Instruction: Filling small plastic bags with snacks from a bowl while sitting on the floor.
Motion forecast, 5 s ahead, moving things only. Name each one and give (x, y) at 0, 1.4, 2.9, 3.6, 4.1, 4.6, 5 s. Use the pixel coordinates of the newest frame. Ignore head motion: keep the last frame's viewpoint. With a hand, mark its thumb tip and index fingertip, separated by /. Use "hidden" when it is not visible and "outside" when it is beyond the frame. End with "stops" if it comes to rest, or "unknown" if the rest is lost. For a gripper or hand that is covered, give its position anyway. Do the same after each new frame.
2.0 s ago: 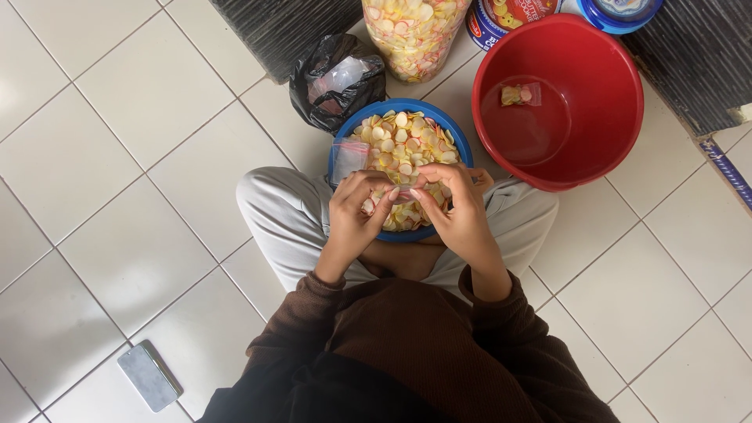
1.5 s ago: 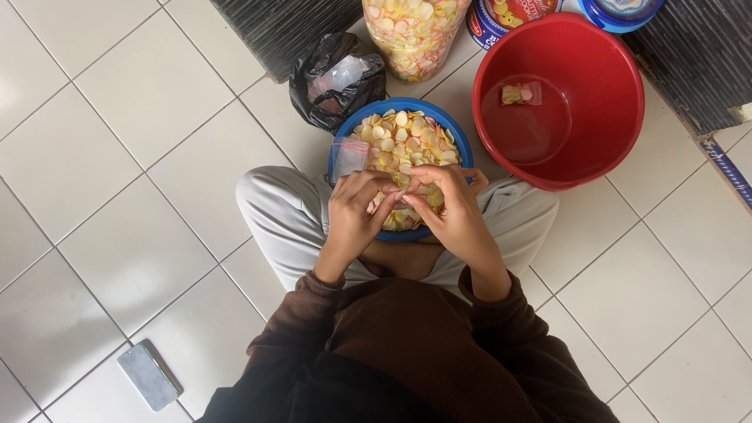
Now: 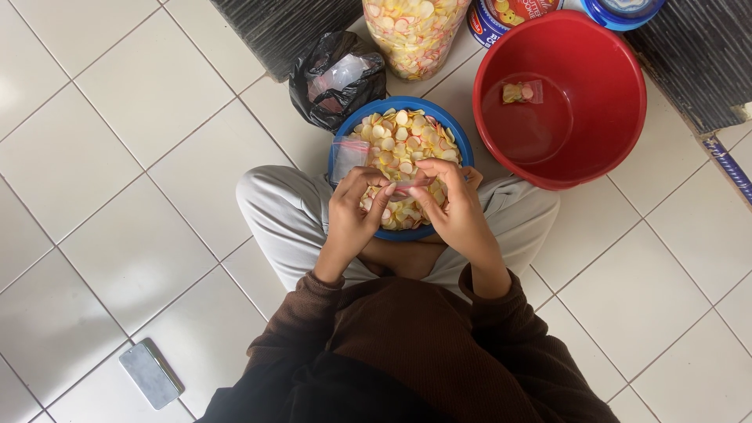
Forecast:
small zip bag of crackers: (403, 193) (452, 107) (520, 86) stops
small clear zip bag: hidden hidden hidden (378, 169) (393, 178) (402, 171) (400, 209)
stack of empty zip bags: (350, 157) (350, 157) (350, 157) (372, 174) (357, 164) (357, 155) (353, 156)
left hand: (391, 186)/(387, 186) (425, 172)/(427, 152) (378, 170)/(381, 154) (370, 173)/(367, 154) (386, 174)/(385, 169) (357, 157)/(350, 140) (396, 181)/(401, 179)
right hand: (414, 188)/(419, 163) (449, 150)/(454, 151) (414, 144)/(413, 131) (388, 155)/(392, 156) (406, 161)/(401, 161) (430, 156)/(429, 155) (410, 174)/(405, 183)

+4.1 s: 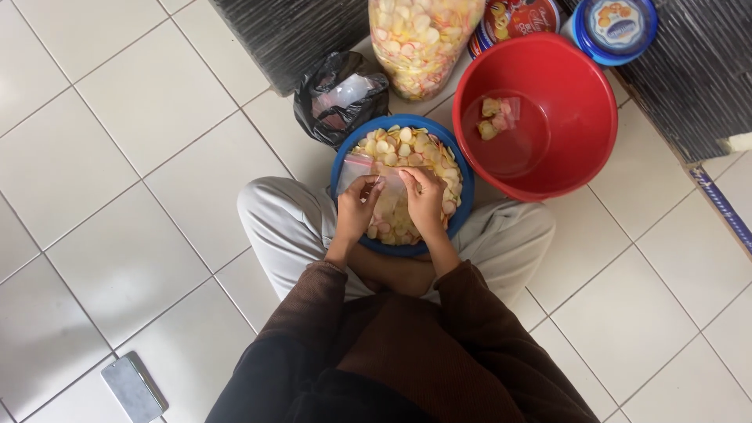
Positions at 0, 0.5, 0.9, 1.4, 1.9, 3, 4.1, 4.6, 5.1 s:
small clear zip bag: (389, 188) (398, 181) (395, 217) (397, 209) (389, 230) (384, 233) (371, 219) stops
left hand: (383, 184)/(381, 179) (355, 167)/(349, 150) (392, 190)/(397, 188) (394, 191)/(399, 191) (398, 207)/(396, 207) (400, 222)/(412, 221) (367, 202)/(393, 207) (370, 206)/(393, 209) (369, 200)/(392, 199)
right hand: (401, 172)/(397, 171) (425, 168)/(424, 166) (406, 184)/(401, 193) (402, 191)/(401, 202) (399, 204)/(401, 209) (395, 239)/(406, 231) (414, 140)/(417, 126) (416, 155)/(415, 130) (417, 162)/(416, 153)

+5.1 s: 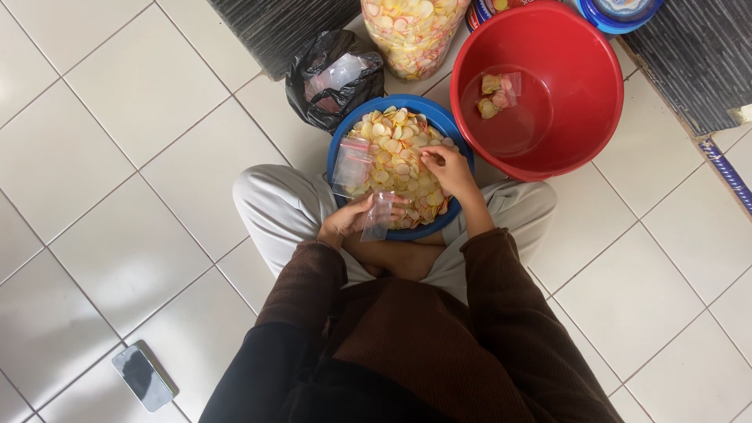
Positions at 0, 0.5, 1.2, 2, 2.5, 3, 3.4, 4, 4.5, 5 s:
handful of pink crackers: (428, 156) (435, 160) (430, 162) (437, 148) (426, 147) (437, 155) (434, 158) (411, 154) (424, 147) (419, 139)
left hand: (373, 197)/(397, 196) (380, 200)/(401, 196) (383, 200)/(404, 196) (384, 199)/(405, 200) stops
right hand: (421, 157)/(420, 148) (434, 153)/(431, 149) (418, 166)/(424, 156) (436, 140)/(433, 154) (417, 144)/(428, 146) (450, 133)/(427, 135) (438, 129)/(434, 151) (402, 158)/(402, 148) (425, 125)/(418, 131) (407, 137)/(412, 135)

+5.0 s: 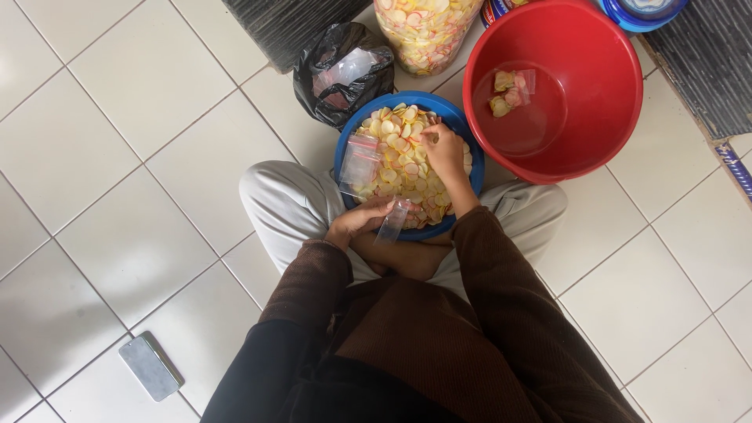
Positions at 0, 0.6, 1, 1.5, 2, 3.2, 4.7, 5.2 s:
handful of pink crackers: (429, 137) (424, 138) (439, 164) (414, 164) (439, 167) (447, 189) (411, 188) (415, 194)
right hand: (416, 134)/(421, 133) (420, 134)/(423, 137) (438, 144)/(426, 150) (406, 169)/(412, 163) (441, 150)/(429, 151) (451, 171)/(441, 166) (401, 193)/(401, 178) (411, 198)/(410, 189)

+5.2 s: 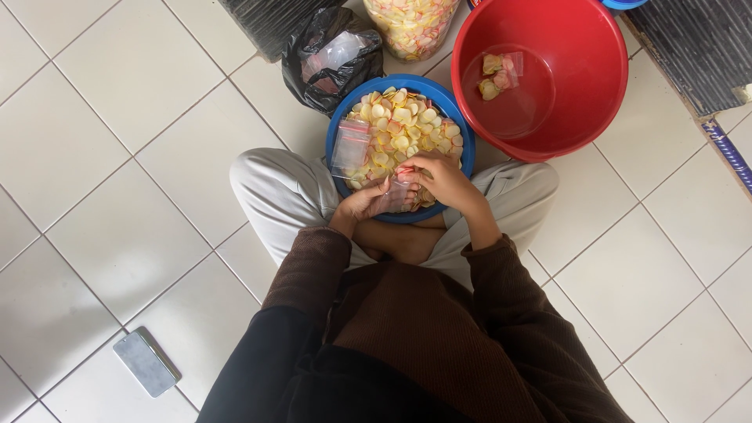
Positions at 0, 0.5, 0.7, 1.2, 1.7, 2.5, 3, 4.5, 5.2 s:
small clear zip bag: (397, 195) (394, 192) (393, 190) (381, 189) (387, 181) (394, 195) (394, 192) (387, 199) (389, 197)
handful of pink crackers: (405, 174) (396, 193) (394, 193) (382, 196) (386, 183) (393, 204) (392, 203) stops
handful of yellow crackers: hidden hidden hidden hidden hidden hidden hidden (423, 133) (439, 136)
left hand: (395, 177)/(411, 179) (390, 173)/(410, 175) (390, 169)/(411, 170) (364, 167)/(399, 160) (376, 150)/(403, 150) (399, 163)/(418, 179) (401, 153)/(413, 178) (379, 172)/(409, 188) (382, 170)/(406, 190)
right hand: (402, 178)/(401, 170) (404, 170)/(401, 165) (401, 170)/(399, 165) (417, 151)/(410, 146) (396, 182)/(398, 173) (394, 202)/(407, 196) (394, 193)/(398, 189) (421, 129)/(417, 124) (434, 120)/(438, 143)

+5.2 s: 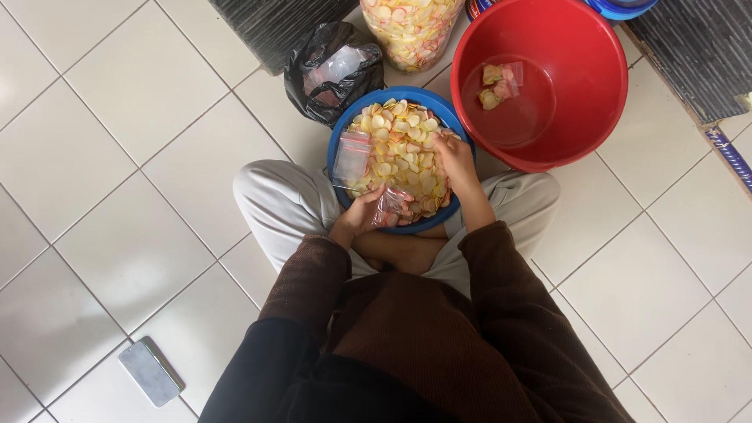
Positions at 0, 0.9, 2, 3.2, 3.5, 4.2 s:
handful of yellow crackers: (439, 146) (426, 141) (431, 159) (414, 166) (404, 176) (395, 189)
left hand: (383, 180)/(407, 200) (387, 179)/(408, 195) (383, 178)/(407, 198) (382, 176)/(408, 195) (384, 179)/(408, 189) (383, 178)/(408, 185)
right hand: (435, 131)/(439, 153) (417, 136)/(420, 135) (439, 140)/(424, 145) (421, 176)/(407, 148) (408, 179)/(395, 157) (396, 185)/(388, 181)

